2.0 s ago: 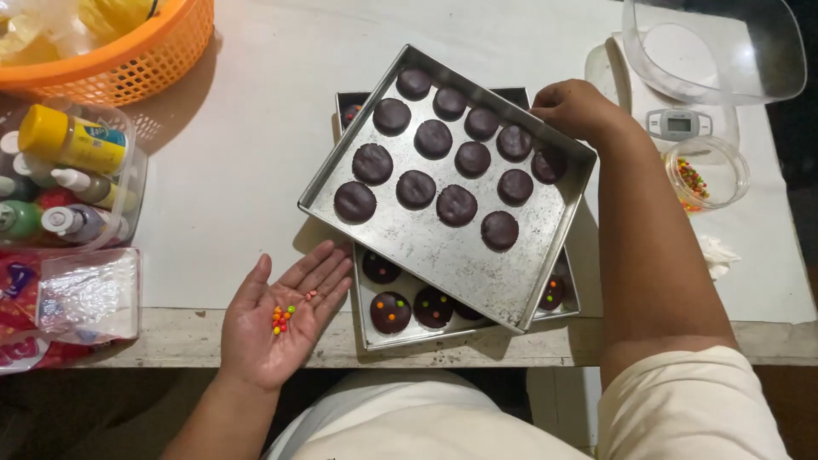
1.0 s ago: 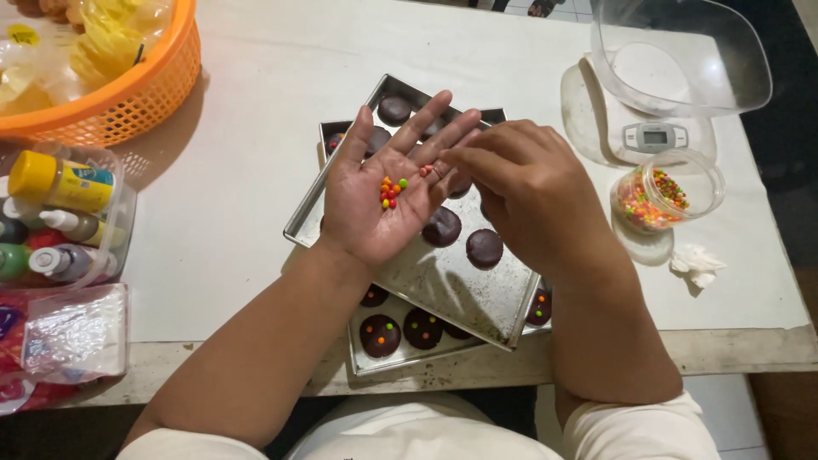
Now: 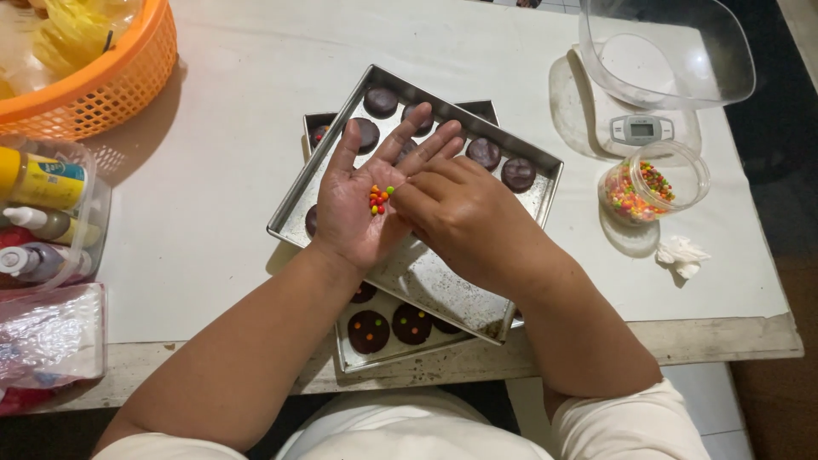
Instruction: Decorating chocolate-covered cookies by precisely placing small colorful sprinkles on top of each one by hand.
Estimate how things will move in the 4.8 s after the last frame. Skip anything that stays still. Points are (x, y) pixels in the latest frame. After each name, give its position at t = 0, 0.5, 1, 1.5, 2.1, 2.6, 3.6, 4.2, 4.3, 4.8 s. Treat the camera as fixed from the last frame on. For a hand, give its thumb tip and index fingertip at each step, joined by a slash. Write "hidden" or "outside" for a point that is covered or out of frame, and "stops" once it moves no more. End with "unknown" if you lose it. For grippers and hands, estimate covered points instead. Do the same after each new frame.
handful of colorful sprinkles: (378, 199) (380, 199) (379, 198) (372, 192) (376, 195) (382, 201) (411, 226) (414, 228) (413, 227) (395, 210)
pink sprinkle: hidden hidden hidden (402, 173) (404, 176) (412, 183) hidden hidden hidden (498, 212)
green sprinkle: (390, 190) (392, 190) (390, 189) (383, 184) (386, 186) (393, 193) (422, 220) (425, 222) (423, 221) (405, 203)
left hand: (355, 120)/(427, 109) (357, 119)/(430, 110) (355, 118)/(427, 109) (346, 116)/(417, 102) (351, 120)/(420, 107) (358, 124)/(431, 114) (396, 148)/(466, 145) (400, 153)/(467, 148) (398, 151)/(468, 146) (366, 134)/(442, 122)
right hand: (400, 203)/(389, 192) (411, 196)/(406, 214) (417, 194)/(398, 205) (495, 165)/(496, 166) (481, 225)/(460, 206) (480, 225)/(450, 210) (448, 216)/(437, 206) (441, 215)/(442, 208) (440, 216)/(445, 209) (502, 220)/(497, 211)

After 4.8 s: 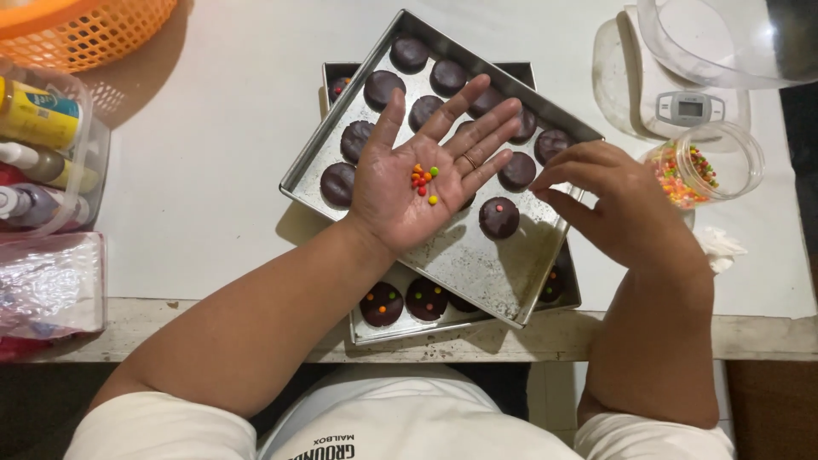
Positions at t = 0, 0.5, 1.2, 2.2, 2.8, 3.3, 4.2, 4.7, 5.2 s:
pink sprinkle: (533, 189) (515, 211) (513, 219) stops
yellow sprinkle: (433, 199) (432, 197) (432, 198) (432, 205) (516, 210) (509, 215) (498, 224) stops
right hand: (536, 198)/(532, 187) (525, 210)/(518, 209) (545, 240)/(521, 221) (440, 205)/(438, 198) (520, 212)/(518, 209) (505, 216)/(504, 223) (522, 235)/(501, 222) (471, 182)/(466, 175) (453, 170)/(433, 173)

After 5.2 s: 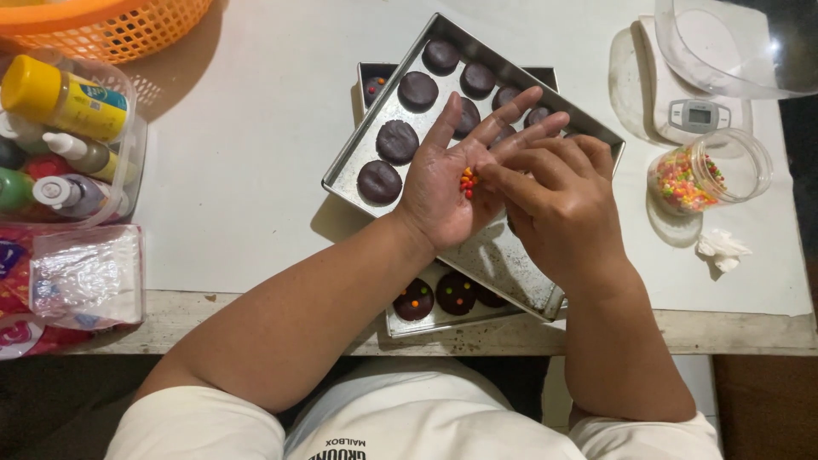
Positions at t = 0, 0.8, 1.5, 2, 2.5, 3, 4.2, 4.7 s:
orange sprinkle: hidden hidden hidden (474, 177) (531, 164) (583, 152) (556, 171) hidden
left hand: (459, 94)/(539, 95) (440, 90)/(517, 87) (446, 92)/(519, 89) (452, 92)/(531, 92) (458, 95)/(541, 100) (445, 92)/(525, 91) stops
right hand: (501, 169)/(481, 171) (567, 152)/(566, 153) (556, 170)/(543, 165) (513, 174)/(507, 168) (483, 179)/(482, 181) (590, 149)/(594, 152) (566, 183)/(558, 175) (537, 174)/(540, 170)

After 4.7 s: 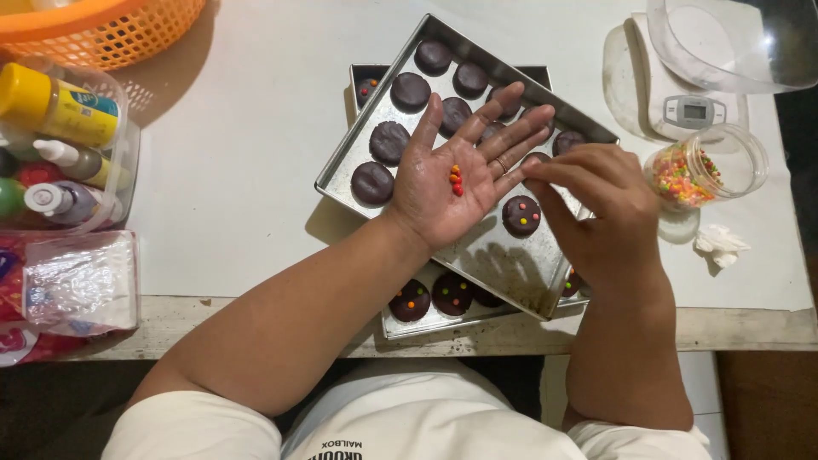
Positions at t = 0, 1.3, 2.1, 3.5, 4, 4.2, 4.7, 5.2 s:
right hand: (529, 173)/(532, 168) (562, 162)/(572, 161) (551, 172)/(547, 172) (464, 176)/(462, 163) (466, 174)/(465, 165) (465, 179)/(459, 166) (584, 124)/(607, 118) (749, 140)/(750, 139)

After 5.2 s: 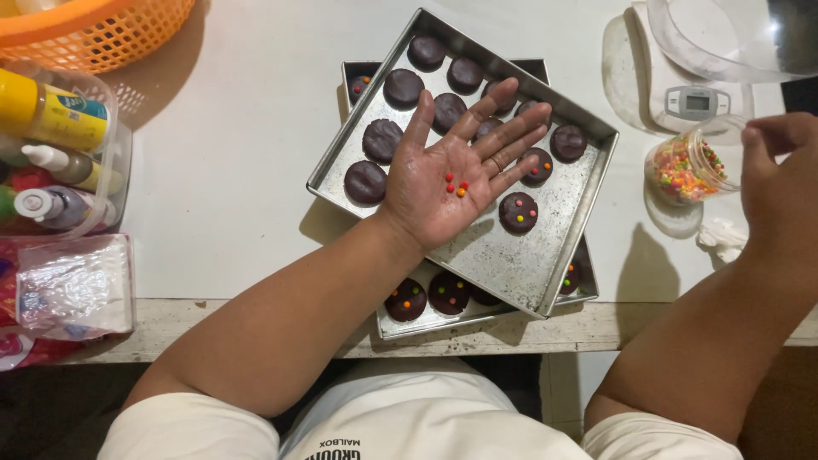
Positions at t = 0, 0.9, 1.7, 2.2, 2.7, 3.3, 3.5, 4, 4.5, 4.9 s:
clear plastic sprinkle jar: (700, 162) (691, 163) (682, 170) (676, 173) (686, 171) (704, 165) (715, 161) stops
left hand: (429, 90)/(512, 87) (426, 92)/(510, 87) (428, 92)/(510, 87) (430, 92)/(512, 87) (427, 91)/(509, 87) (434, 94)/(511, 92) (439, 94)/(519, 92) (449, 101)/(520, 94) (438, 91)/(520, 88) (431, 90)/(517, 85)
right hand: (753, 131)/(753, 130) (694, 174)/(682, 170) (656, 143)/(680, 174) (656, 121)/(667, 157) (688, 148)/(690, 163) (579, 135)/(579, 124) (491, 157)/(483, 162) (478, 173)/(449, 168) (541, 168)/(487, 145) (477, 171)/(471, 176)

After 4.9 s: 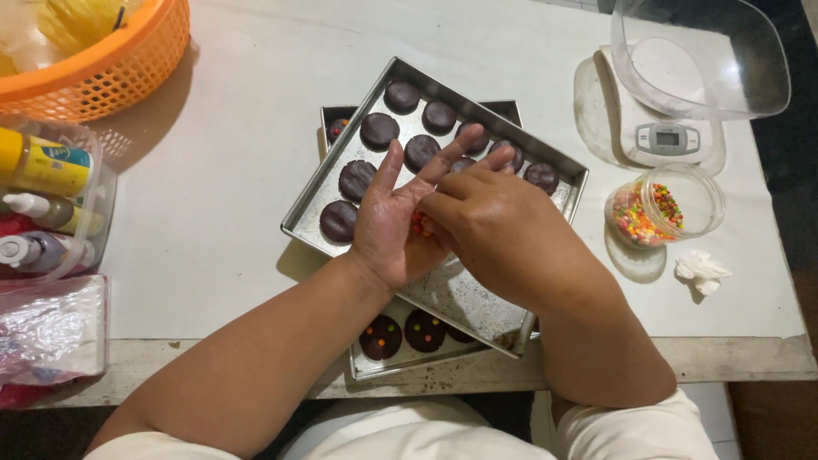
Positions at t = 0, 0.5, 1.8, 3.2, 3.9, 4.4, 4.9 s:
right hand: (443, 213)/(437, 219) (455, 215)/(437, 221) (464, 194)/(463, 205) (453, 215)/(446, 226) (489, 185)/(491, 163) (577, 142)/(581, 141) (547, 168)/(544, 165)

